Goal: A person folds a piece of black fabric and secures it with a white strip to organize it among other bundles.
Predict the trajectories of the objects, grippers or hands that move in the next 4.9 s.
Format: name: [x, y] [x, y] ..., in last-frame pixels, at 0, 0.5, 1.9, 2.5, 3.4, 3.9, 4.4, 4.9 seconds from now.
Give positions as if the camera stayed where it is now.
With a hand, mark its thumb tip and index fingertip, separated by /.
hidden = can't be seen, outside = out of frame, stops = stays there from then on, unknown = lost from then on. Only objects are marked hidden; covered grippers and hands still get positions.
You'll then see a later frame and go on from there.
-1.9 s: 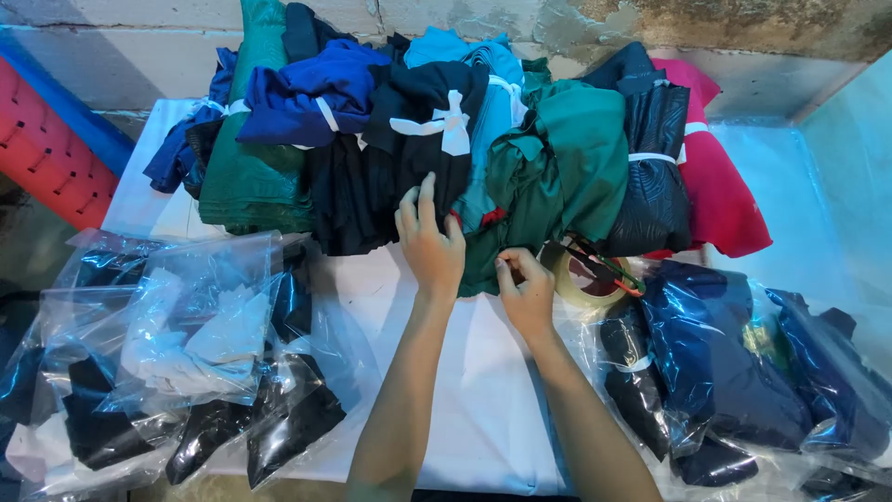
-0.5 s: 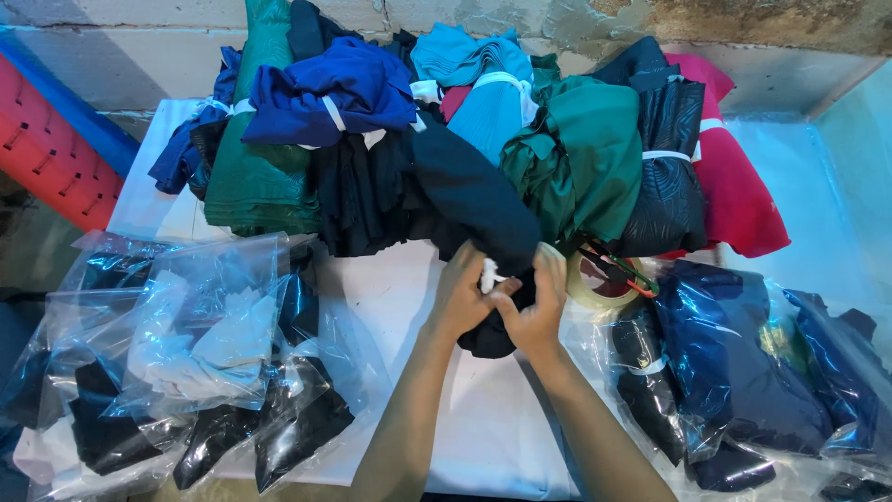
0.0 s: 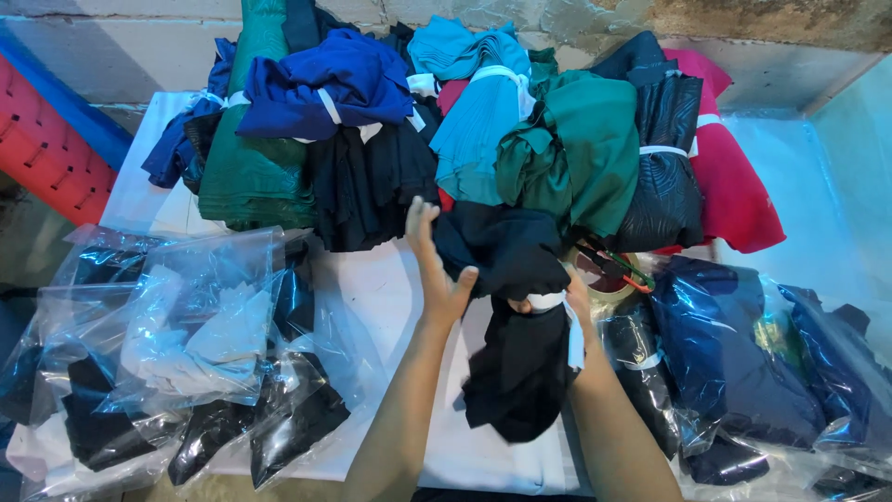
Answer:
black fabric bundle: [516, 314] [500, 309] [499, 311] [500, 313] [484, 305] [496, 308] stops
white fabric strip: [557, 307] [502, 289] [505, 274] [508, 271] [498, 279] [505, 248] [511, 248] [534, 247]
left hand: [475, 271]/[434, 207] [469, 250]/[476, 257] [516, 255]/[518, 255] [517, 254]/[521, 255] [488, 236]/[500, 241] [480, 259]/[494, 244] [507, 254]/[503, 251] [521, 265]/[517, 244]
right hand: [553, 266]/[545, 259] [518, 266]/[541, 257] [513, 266]/[521, 277] [516, 268]/[523, 281] [511, 313]/[517, 323] [529, 246]/[526, 241] [509, 253]/[511, 243] [545, 236]/[532, 246]

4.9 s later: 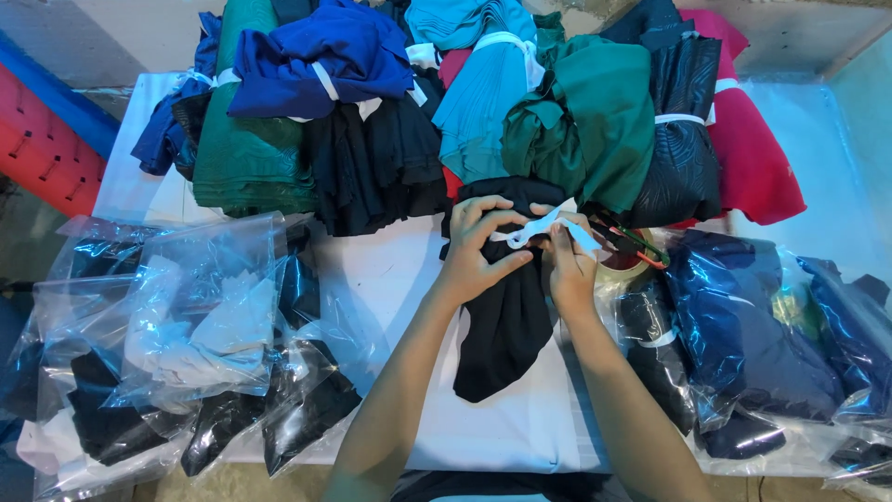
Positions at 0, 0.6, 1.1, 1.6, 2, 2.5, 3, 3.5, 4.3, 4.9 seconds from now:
white fabric strip: [544, 227] [525, 237] [523, 243] [512, 250] [504, 258] [520, 239] [534, 242] [539, 237] [598, 254] [585, 251]
left hand: [529, 246]/[525, 225] [482, 224]/[488, 216] [498, 239]/[508, 233] [488, 242]/[489, 244] [491, 244]/[493, 247] [500, 221]/[476, 247] [485, 202]/[474, 240] [504, 213]/[484, 224] [507, 220]/[490, 223] [535, 237]/[527, 241]
right hand: [555, 216]/[541, 227] [551, 238]/[545, 222] [524, 237]/[543, 228] [538, 229]/[530, 234] [518, 241]/[516, 239] [549, 230]/[545, 235] [547, 226]/[545, 234] [560, 237]/[554, 236] [608, 256]/[618, 245] [585, 249]/[592, 236]

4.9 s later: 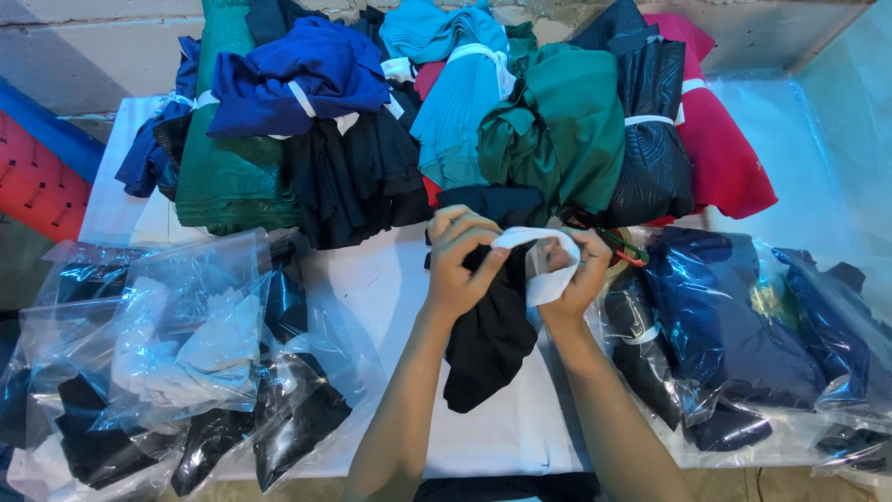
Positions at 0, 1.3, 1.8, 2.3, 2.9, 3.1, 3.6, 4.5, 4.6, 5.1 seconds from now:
black fabric bundle: [491, 298] [485, 295] [491, 291] [513, 290] [475, 272] [474, 273] [499, 297] [497, 293] [498, 292] [512, 284]
white fabric strip: [546, 251] [371, 252] stops
left hand: [512, 240]/[505, 245] [474, 226]/[456, 217] [428, 211]/[444, 232] [425, 252]/[440, 283] [434, 207]/[416, 198] [416, 205]/[390, 196] [507, 255]/[522, 218] [449, 222]/[446, 199] [484, 258]/[457, 204] [458, 237]/[460, 206]
right hand: [562, 250]/[570, 236] [483, 263]/[498, 234] [530, 246]/[531, 208] [536, 269]/[525, 231] [524, 252]/[508, 225] [516, 262]/[496, 235] [507, 247]/[523, 215] [547, 241]/[549, 222] [551, 238]/[555, 218] [592, 210]/[602, 192]

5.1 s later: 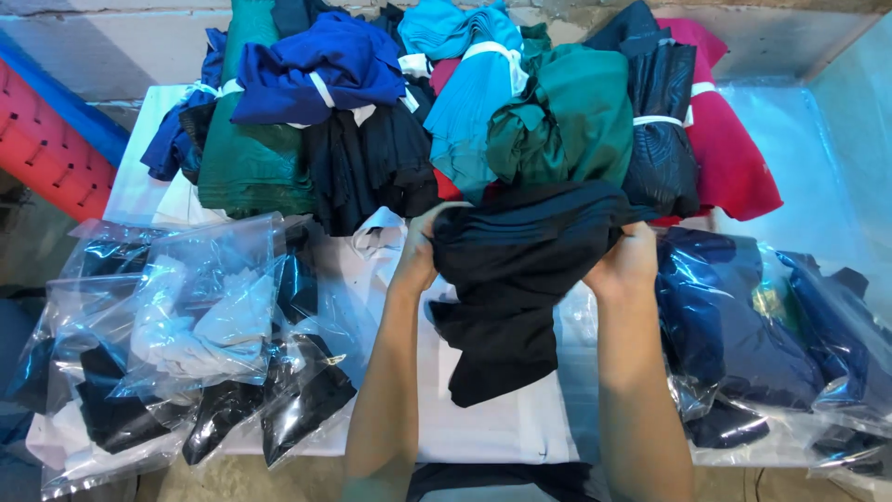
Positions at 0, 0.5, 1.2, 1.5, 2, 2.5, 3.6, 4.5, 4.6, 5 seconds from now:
black fabric bundle: [516, 276] [528, 257] [515, 281] [522, 265] [509, 314] [506, 323] [503, 323] [501, 317] [495, 311] [501, 316]
left hand: [465, 227]/[468, 199] [455, 180]/[446, 160] [514, 277]/[503, 193] [515, 244]/[517, 204] [465, 240]/[450, 180] [517, 214]/[516, 237] [505, 214]/[509, 228] [418, 192]/[417, 187] [374, 197]/[369, 188] [421, 195]/[399, 186]
right hand: [598, 209]/[608, 192] [646, 183]/[667, 166] [573, 211]/[575, 189] [599, 189]/[597, 164] [549, 225]/[544, 206] [521, 227]/[530, 198] [533, 221]/[524, 219] [575, 214]/[563, 213] [575, 212]/[562, 214] [565, 211]/[552, 216]

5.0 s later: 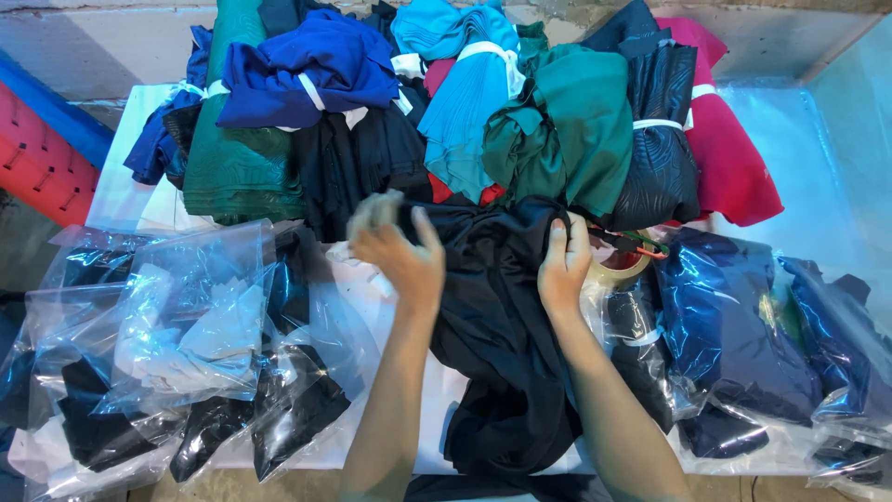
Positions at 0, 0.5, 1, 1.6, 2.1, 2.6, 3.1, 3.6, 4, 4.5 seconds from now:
left hand: [416, 206]/[392, 198] [524, 246]/[510, 239] [514, 240]/[519, 232] [517, 236]/[511, 238] [517, 238]/[517, 235] [517, 242]/[513, 246] [370, 211]/[376, 211] [444, 228]/[435, 224] [405, 217]/[404, 210] [516, 240]/[507, 233]
right hand: [564, 220]/[551, 225] [542, 227]/[528, 244] [531, 233]/[520, 239] [526, 238]/[517, 221] [530, 235]/[521, 219] [531, 235]/[529, 227] [580, 218]/[573, 213] [588, 218]/[582, 214] [588, 218]/[583, 214] [541, 230]/[528, 231]

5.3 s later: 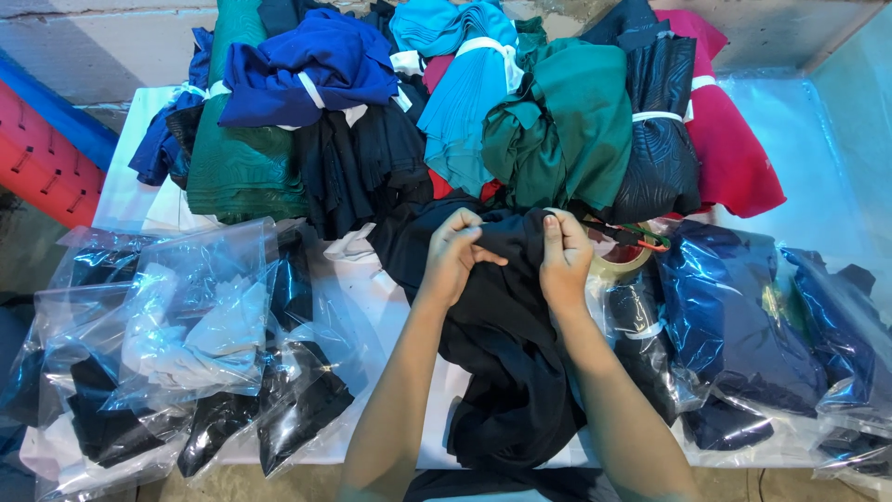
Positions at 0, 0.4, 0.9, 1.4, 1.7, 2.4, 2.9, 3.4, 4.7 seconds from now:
left hand: [480, 224]/[482, 230] [370, 203]/[375, 209] [406, 201]/[397, 195] [502, 233]/[487, 245] [517, 239]/[516, 239] [515, 230]/[507, 246] [500, 227]/[513, 236] [474, 222]/[480, 227] [516, 241]/[506, 266]
right hand: [554, 214]/[538, 219] [590, 210]/[571, 211] [592, 210]/[573, 208] [583, 210]/[565, 211] [532, 219]/[533, 221] [518, 231]/[515, 234] [536, 234]/[526, 223] [567, 223]/[558, 214] [538, 236]/[544, 218]

